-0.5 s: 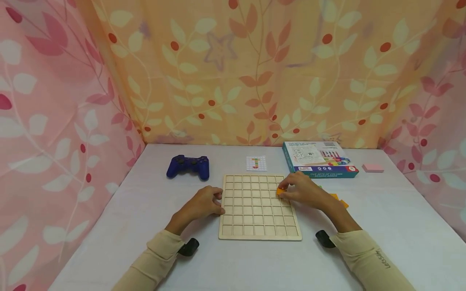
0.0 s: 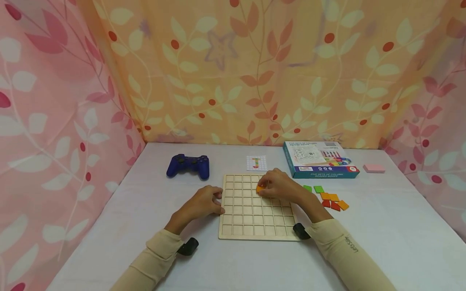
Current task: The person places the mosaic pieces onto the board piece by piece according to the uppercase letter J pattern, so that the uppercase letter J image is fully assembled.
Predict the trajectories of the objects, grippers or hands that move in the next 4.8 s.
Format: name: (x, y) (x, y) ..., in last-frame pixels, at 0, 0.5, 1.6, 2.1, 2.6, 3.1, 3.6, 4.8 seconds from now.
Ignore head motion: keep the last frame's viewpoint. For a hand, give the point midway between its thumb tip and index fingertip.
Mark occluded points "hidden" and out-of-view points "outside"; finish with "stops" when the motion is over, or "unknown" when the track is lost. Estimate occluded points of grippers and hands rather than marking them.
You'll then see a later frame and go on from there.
orange square tile: (259, 189) (248, 186) stops
right hand: (257, 192) (246, 188) (245, 187) (253, 185) (276, 187) (301, 190) (318, 194) (327, 199)

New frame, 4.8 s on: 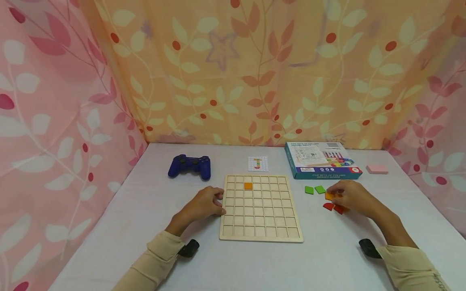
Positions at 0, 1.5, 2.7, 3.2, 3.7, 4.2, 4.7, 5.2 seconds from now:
orange square tile: (329, 196) (283, 186) (265, 186) stops
right hand: (329, 200) (283, 188) (265, 187) (269, 187) (293, 189) (312, 193) (318, 194) (321, 196)

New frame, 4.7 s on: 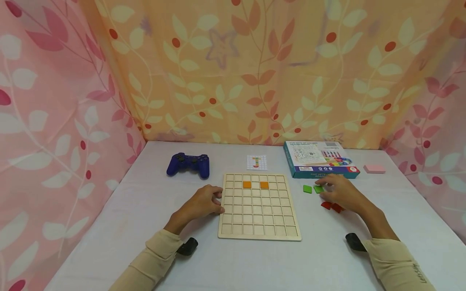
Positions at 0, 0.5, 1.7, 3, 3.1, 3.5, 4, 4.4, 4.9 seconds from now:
green square tile: (318, 189) (319, 190) (273, 186) (255, 185) stops
right hand: (316, 193) (319, 195) (274, 188) (254, 186) (254, 186) (262, 186) (290, 189) (306, 192) (319, 194)

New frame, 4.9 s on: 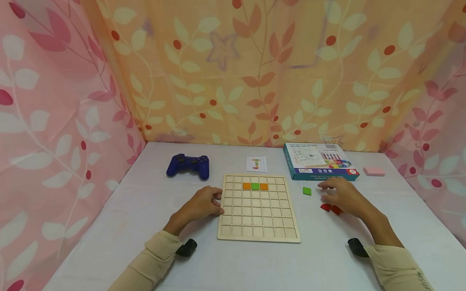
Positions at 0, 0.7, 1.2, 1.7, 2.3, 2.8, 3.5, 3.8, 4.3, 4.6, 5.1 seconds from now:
orange square tile: hidden (339, 198) (340, 197) (335, 197) (305, 194) (280, 193) (260, 193) (256, 193) stops
right hand: (318, 196) (336, 198) (340, 199) (335, 200) (302, 196) (278, 194) (258, 194) (254, 195) (253, 197) (258, 194) (285, 189)

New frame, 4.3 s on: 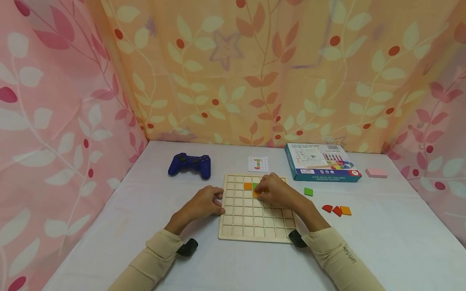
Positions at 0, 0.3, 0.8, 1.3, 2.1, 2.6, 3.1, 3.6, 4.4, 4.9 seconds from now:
green square tile: (309, 192) (309, 192) (309, 191) (309, 191) (301, 191) (279, 194) (265, 199) (260, 202) stops
right hand: (255, 197) (259, 194) (287, 189) (304, 192) (299, 194) (278, 195) (263, 201) (259, 205) (257, 205) (260, 201)

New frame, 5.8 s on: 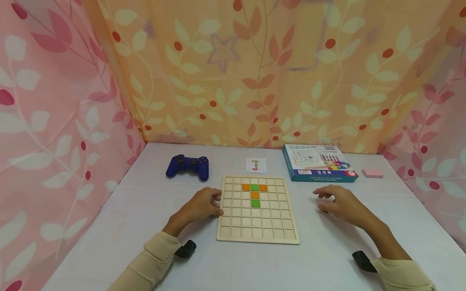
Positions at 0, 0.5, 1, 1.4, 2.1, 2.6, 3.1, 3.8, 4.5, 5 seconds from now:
orange square tile: (343, 210) (342, 210) (344, 210) (331, 208) (288, 207) (267, 208) (258, 210) stops
right hand: (315, 201) (340, 211) (344, 212) (330, 210) (285, 209) (265, 211) (255, 213) (255, 215) (294, 209) (322, 211)

